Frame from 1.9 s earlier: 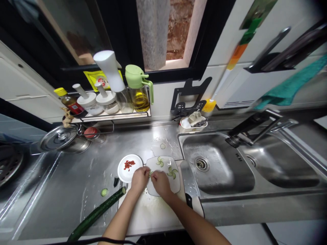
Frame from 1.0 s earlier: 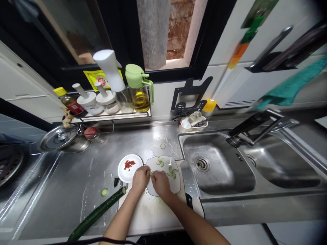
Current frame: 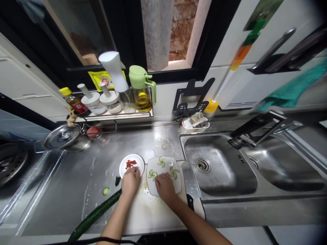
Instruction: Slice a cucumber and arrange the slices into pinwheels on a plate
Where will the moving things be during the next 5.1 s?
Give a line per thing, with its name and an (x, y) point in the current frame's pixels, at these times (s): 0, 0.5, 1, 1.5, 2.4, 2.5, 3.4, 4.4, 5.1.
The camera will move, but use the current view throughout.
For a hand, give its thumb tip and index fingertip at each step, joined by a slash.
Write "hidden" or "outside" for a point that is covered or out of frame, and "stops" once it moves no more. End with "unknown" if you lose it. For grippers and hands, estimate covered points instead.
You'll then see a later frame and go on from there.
left hand: (137, 171)/(139, 169) (129, 171)/(130, 171) (142, 173)/(143, 176) (150, 175)/(152, 180) (150, 176)/(152, 178) (150, 176)/(152, 178) (143, 176)/(144, 176) (125, 168)/(126, 169) (160, 163)/(161, 164)
right hand: (158, 180)/(155, 182) (159, 182)/(156, 185) (159, 181)/(157, 182) (158, 178)/(153, 176) (157, 177)/(152, 175) (157, 177)/(152, 176) (158, 177)/(154, 175) (160, 180)/(156, 178) (169, 169)/(166, 166)

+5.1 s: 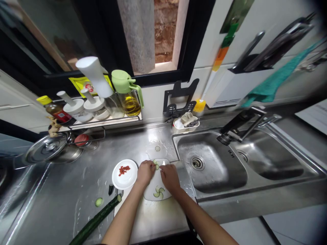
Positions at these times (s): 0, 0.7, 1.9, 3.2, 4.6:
left hand: (153, 166)/(154, 167) (154, 164)/(156, 164) (154, 163)/(156, 166) (120, 171)/(120, 172) (165, 178)/(167, 179)
right hand: (163, 171)/(159, 168) (161, 168)/(157, 165) (161, 168)/(157, 165) (160, 176)/(157, 174) (176, 182)/(171, 180)

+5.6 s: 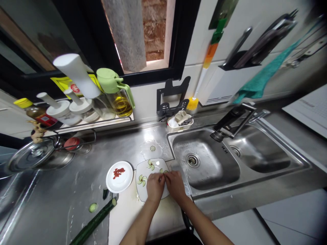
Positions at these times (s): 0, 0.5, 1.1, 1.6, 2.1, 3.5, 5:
left hand: (162, 176)/(164, 177) (162, 176)/(164, 177) (162, 176)/(163, 176) (162, 176)/(164, 177) (162, 176)/(164, 176) (114, 180)/(114, 179) (152, 194)/(154, 196)
right hand: (167, 176)/(163, 175) (167, 175)/(164, 175) (167, 176)/(164, 175) (167, 176)/(164, 175) (167, 176)/(164, 175) (162, 185)/(158, 184) (161, 191)/(158, 193)

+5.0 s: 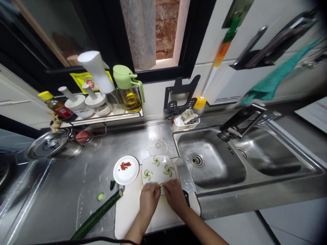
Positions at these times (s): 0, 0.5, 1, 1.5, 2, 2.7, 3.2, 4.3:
square white plate with dark rim: (158, 174) (158, 174) (158, 174) (158, 174) (158, 175) (158, 175) (158, 175) (154, 182)
left hand: (157, 188)/(159, 190) (157, 188)/(159, 191) (157, 189)/(159, 191) (156, 188)/(158, 191) (145, 187)/(145, 184) (147, 186)/(145, 181) (146, 186)/(144, 180) (140, 196)/(138, 188)
right hand: (166, 186)/(163, 188) (165, 188)/(161, 188) (165, 188)/(161, 189) (166, 187)/(162, 189) (176, 181)/(172, 177) (175, 179)/(173, 174) (175, 178)/(174, 174) (168, 189)/(167, 174)

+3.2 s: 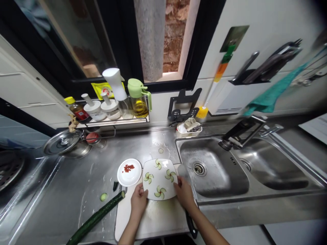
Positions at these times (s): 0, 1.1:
square white plate with dark rim: (160, 179) (156, 185)
left hand: (148, 189)/(146, 183) (143, 196)/(141, 190)
right hand: (176, 183)/(175, 180) (169, 192)/(169, 178)

